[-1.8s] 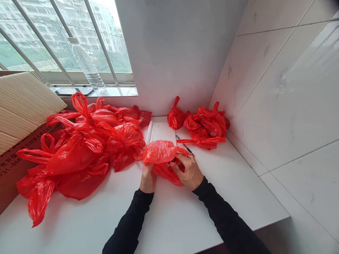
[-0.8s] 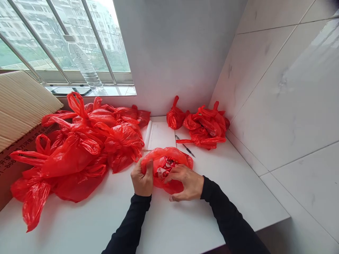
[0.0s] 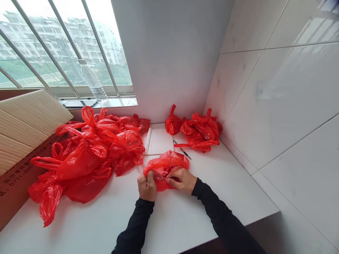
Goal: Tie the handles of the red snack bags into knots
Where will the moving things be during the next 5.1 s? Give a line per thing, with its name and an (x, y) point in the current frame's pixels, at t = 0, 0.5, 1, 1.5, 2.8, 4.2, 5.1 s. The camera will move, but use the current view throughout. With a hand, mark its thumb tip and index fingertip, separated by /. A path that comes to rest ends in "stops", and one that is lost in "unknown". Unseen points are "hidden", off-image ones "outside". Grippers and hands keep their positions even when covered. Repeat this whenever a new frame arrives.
red plastic snack bag: (165, 168) (171, 214) (188, 235) (193, 231) (181, 250) outside outside
left hand: (152, 168)/(159, 178) (149, 223)/(136, 207) (178, 239)/(172, 215) outside (154, 238)/(166, 232) (182, 250)/(190, 229) (209, 242)/outside
right hand: (167, 180)/(166, 182) (191, 224)/(187, 215) outside/(194, 249) outside (203, 240)/(203, 239) outside/(198, 249) (204, 234)/(192, 216)

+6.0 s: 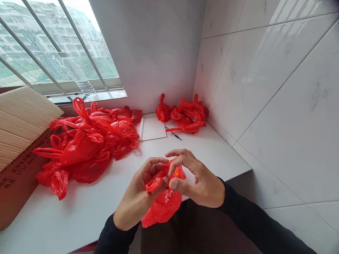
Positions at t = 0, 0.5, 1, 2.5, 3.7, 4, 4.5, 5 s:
red plastic snack bag: (164, 198) (167, 198) (172, 195) (165, 181) (165, 181) (159, 181) (161, 183) (171, 188)
left hand: (170, 177)/(169, 164) (152, 193)/(174, 173) (152, 181)/(171, 169) (145, 192)/(151, 175) (160, 184)/(164, 168) (167, 184)/(171, 167) (163, 186)/(166, 169) (166, 192)/(169, 177)
right hand: (169, 186)/(167, 176) (169, 164)/(162, 166) (167, 170)/(162, 172) (187, 154)/(185, 153) (182, 151)/(180, 155) (175, 170)/(172, 167) (180, 169)/(175, 166) (192, 163)/(186, 170)

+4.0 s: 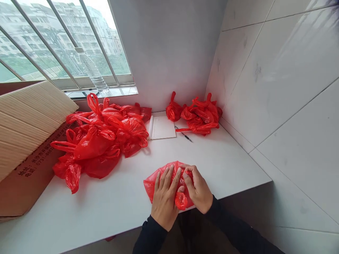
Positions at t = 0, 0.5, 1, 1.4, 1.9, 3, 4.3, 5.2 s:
red plastic snack bag: (169, 183) (172, 185) (182, 192) (154, 190) hidden hidden hidden hidden
left hand: (178, 186)/(182, 169) (174, 188)/(177, 170) (176, 196)/(181, 180) (147, 180)/(146, 181) unknown
right hand: (186, 173)/(183, 170) (192, 173)/(186, 169) (205, 167)/(198, 173) (204, 168)/(198, 169) (199, 167)/(194, 170) (182, 140)/(180, 143) (184, 154)/(181, 151) (184, 154)/(181, 150)

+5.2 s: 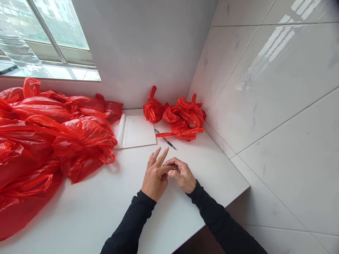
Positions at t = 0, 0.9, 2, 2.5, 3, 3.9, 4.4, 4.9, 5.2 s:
left hand: (161, 171)/(176, 168) (162, 171)/(177, 168) (164, 169)/(177, 162) (170, 164)/(171, 149) (168, 163)/(172, 153) (160, 171)/(176, 165) (159, 171)/(177, 164) (168, 166)/(178, 160) (171, 165)/(175, 167)
right hand: (169, 173)/(165, 168) (171, 171)/(167, 168) (176, 164)/(173, 160) (182, 154)/(176, 162) (180, 155)/(177, 157) (169, 171)/(168, 167) (170, 171)/(169, 167) (178, 158)/(175, 158) (179, 138)/(176, 145)

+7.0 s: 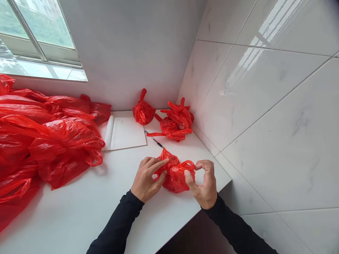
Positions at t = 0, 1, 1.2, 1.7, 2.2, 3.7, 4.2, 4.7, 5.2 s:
red plastic snack bag: (175, 175) (178, 176) (174, 193) (186, 201) (204, 211) (203, 204) (201, 204) (199, 203) (195, 210)
left hand: (164, 170)/(170, 161) (155, 175)/(157, 176) (146, 189)/(142, 179) (141, 201)/(134, 184) (165, 201)/(162, 194) (157, 237)/outside (156, 235)/(167, 219) (158, 232)/(166, 225) (163, 225)/(164, 217)
right hand: (188, 172)/(194, 169) (200, 164)/(197, 163) (201, 175)/(197, 170) (208, 179)/(207, 168) (205, 203)/(198, 198) (179, 237)/(174, 246) (179, 231)/(173, 234) (185, 224)/(182, 230) (222, 192)/(221, 194)

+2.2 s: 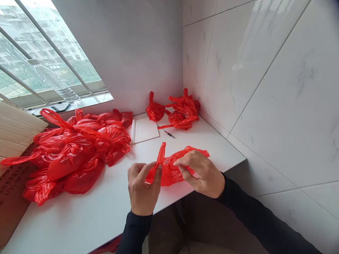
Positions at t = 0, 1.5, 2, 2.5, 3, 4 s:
left hand: (160, 168)/(158, 164) (155, 186)/(160, 198) (155, 186)/(164, 180) (158, 185)/(165, 184) (161, 183)/(163, 179) (160, 188)/(163, 200)
right hand: (184, 167)/(176, 164) (164, 185)/(162, 190) (165, 183)/(163, 185) (171, 180)/(168, 183) (213, 164)/(213, 166) (169, 185)/(168, 191)

